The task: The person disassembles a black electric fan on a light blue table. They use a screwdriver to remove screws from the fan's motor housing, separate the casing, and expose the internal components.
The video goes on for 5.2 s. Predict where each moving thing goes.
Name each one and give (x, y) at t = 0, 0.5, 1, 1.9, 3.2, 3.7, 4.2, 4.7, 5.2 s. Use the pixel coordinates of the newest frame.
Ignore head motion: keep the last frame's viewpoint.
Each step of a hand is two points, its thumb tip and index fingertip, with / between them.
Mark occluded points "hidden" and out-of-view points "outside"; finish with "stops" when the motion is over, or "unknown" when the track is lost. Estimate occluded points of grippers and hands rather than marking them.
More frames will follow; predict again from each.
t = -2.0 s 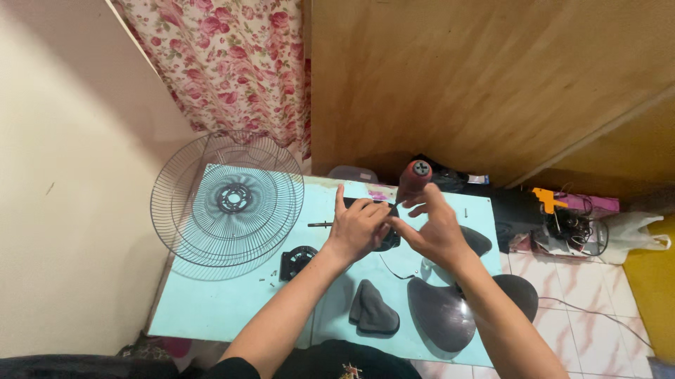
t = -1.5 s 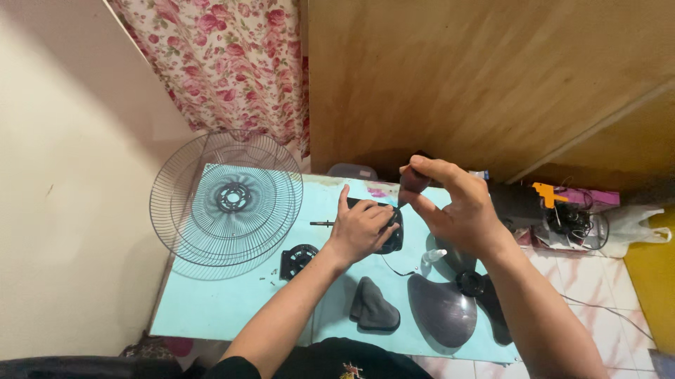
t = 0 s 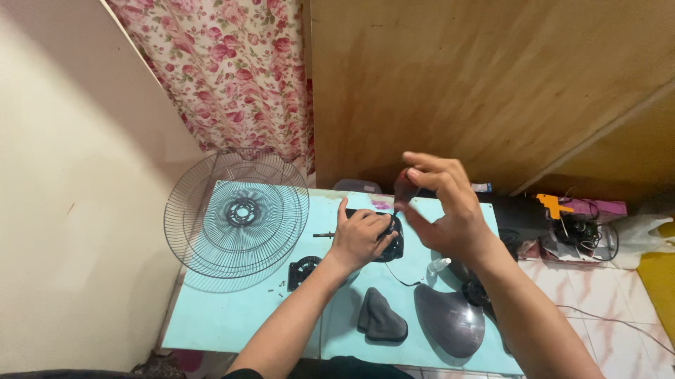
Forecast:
screwdriver with dark red handle: (404, 193) (405, 196) (405, 197) (402, 193) (402, 188) (406, 190) (393, 190) (453, 182) (400, 242)
black plastic motor cover: (380, 235) (378, 236) (379, 235) (376, 233) (375, 233) (376, 235) (376, 236) (375, 239) (366, 232)
fan motor with shaft and black mounting base: (331, 235) (330, 236) (330, 236) (327, 233) (325, 235) (325, 235) (327, 236) (325, 237) (345, 268)
left hand: (394, 236)/(388, 222) (394, 237)/(390, 223) (394, 237)/(387, 224) (395, 234)/(382, 213) (392, 232)/(378, 212) (387, 234)/(378, 215) (386, 239)/(379, 217) (389, 234)/(376, 224) (374, 221)/(364, 212)
right hand: (402, 204)/(415, 180) (397, 190)/(414, 174) (409, 197)/(416, 181) (406, 194)/(417, 174) (402, 187)/(418, 166) (395, 186)/(424, 159) (398, 190)/(405, 161) (462, 158)/(514, 147) (395, 243)/(407, 230)

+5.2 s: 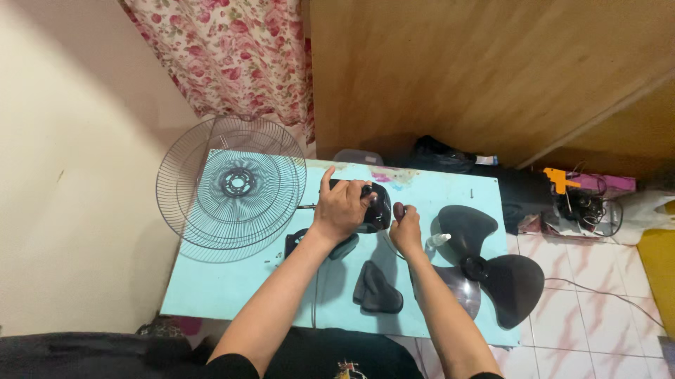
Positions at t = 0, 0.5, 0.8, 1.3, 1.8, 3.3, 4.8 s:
screwdriver with dark red handle: (400, 216) (395, 231) (398, 254) stops
black plastic motor cover: (366, 206) (365, 207) (363, 206) (336, 211) (340, 210) (394, 193) (385, 186)
fan motor with shaft and black mounting base: (344, 243) (341, 245) (338, 244) (324, 240) (320, 233) (335, 202) (348, 217)
small black oscillation knob: (372, 197) (372, 197) (370, 198) (245, 234) (260, 262) hidden (267, 256)
left hand: (375, 195)/(364, 186) (376, 197)/(367, 186) (375, 197)/(365, 186) (264, 232)/(256, 228) (272, 265)/(269, 258) (305, 212)/(306, 208) (350, 233)/(343, 225)
right hand: (394, 217)/(407, 204) (387, 228)/(400, 215) (374, 243)/(389, 184) (353, 236)/(364, 188) (356, 239)/(373, 190) (391, 205)/(420, 175) (333, 266)/(351, 248)

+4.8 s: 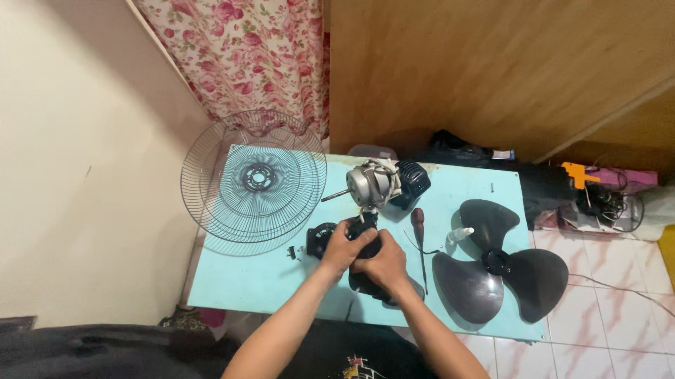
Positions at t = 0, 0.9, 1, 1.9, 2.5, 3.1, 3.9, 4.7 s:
screwdriver with dark red handle: (420, 240) (417, 236) (420, 235) (402, 254) (411, 251) (409, 250) (412, 252) (404, 257)
fan motor with shaft and black mounting base: (368, 216) (347, 234) (345, 232) (335, 222) (336, 223) (338, 224) stops
left hand: (371, 231)/(363, 224) (351, 248)/(348, 248) (347, 239)/(343, 250) (338, 223)/(334, 216) (339, 225)/(333, 217) (339, 227)/(334, 219) (344, 228)/(339, 220) (348, 228)/(340, 219)
right hand: (354, 265)/(372, 246) (409, 231)/(426, 218) (411, 231)/(428, 211) (423, 279)/(436, 274) (427, 274)/(440, 270) (426, 275)/(440, 271) (430, 277)/(443, 274) (421, 274)/(412, 281)

